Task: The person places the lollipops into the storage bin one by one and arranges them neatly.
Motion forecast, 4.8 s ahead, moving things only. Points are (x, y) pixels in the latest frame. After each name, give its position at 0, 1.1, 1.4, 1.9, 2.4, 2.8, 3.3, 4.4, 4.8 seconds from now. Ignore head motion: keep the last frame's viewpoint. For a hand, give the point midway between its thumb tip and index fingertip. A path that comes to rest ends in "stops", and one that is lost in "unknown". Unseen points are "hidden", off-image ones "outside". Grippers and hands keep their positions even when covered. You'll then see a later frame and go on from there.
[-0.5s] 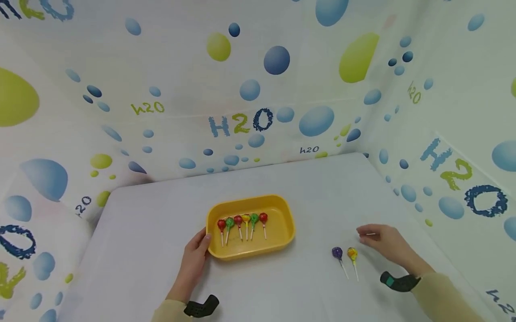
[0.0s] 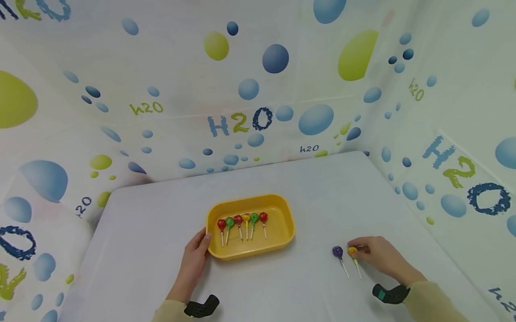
yellow lollipop: (353, 255) (267, 213) (269, 219) (270, 220) (270, 219) (270, 218) (273, 210) stops
right hand: (344, 252) (259, 210) (263, 216) (264, 217) (263, 218) (262, 217) (268, 203) (332, 238) (329, 249)

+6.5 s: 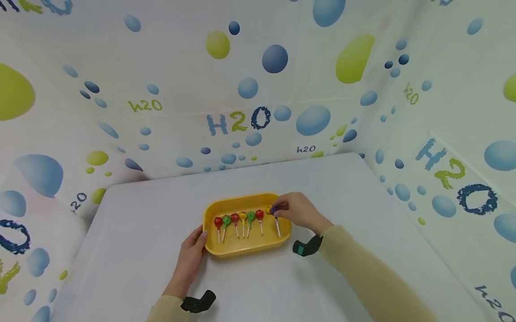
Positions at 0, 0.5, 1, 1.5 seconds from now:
purple lollipop: (275, 214) (267, 221) stops
right hand: (268, 211) (258, 219) stops

